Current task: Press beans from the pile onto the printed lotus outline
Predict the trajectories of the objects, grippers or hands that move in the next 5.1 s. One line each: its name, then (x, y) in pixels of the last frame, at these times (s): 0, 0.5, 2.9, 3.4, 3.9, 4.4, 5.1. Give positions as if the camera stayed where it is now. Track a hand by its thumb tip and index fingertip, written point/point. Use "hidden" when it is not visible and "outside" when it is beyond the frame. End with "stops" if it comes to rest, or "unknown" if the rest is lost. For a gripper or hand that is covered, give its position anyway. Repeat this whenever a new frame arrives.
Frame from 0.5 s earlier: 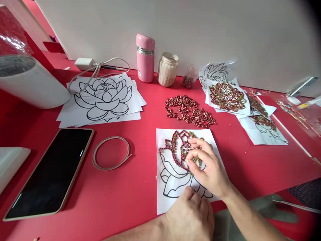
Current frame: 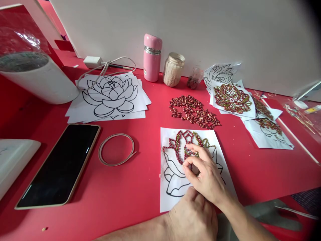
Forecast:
red speckled bean: hidden hidden (198, 105) (198, 105) (198, 123) (186, 167) (187, 166)
right hand: (188, 166)/(186, 168) (186, 165)/(186, 167) (200, 105)/(198, 106) (200, 105)/(197, 108) (201, 121)/(200, 124) (190, 168)/(189, 171) (190, 167)/(190, 167)

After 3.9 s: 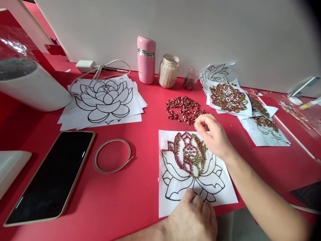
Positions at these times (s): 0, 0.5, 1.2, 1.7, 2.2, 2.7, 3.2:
red speckled bean: (195, 125) (184, 171) (185, 169) (183, 167) hidden hidden hidden
left hand: (215, 216)/(209, 213) (213, 218)/(211, 214) (213, 216)/(210, 215) (213, 214)/(210, 215) (216, 219)/(213, 210) (210, 221)/(214, 201) (213, 216)/(217, 205)
right hand: (198, 123)/(197, 126) (188, 171)/(187, 174) (188, 170)/(189, 170) (186, 168)/(187, 165) (219, 146)/(216, 141) (213, 138)/(205, 129) (217, 138)/(208, 132)

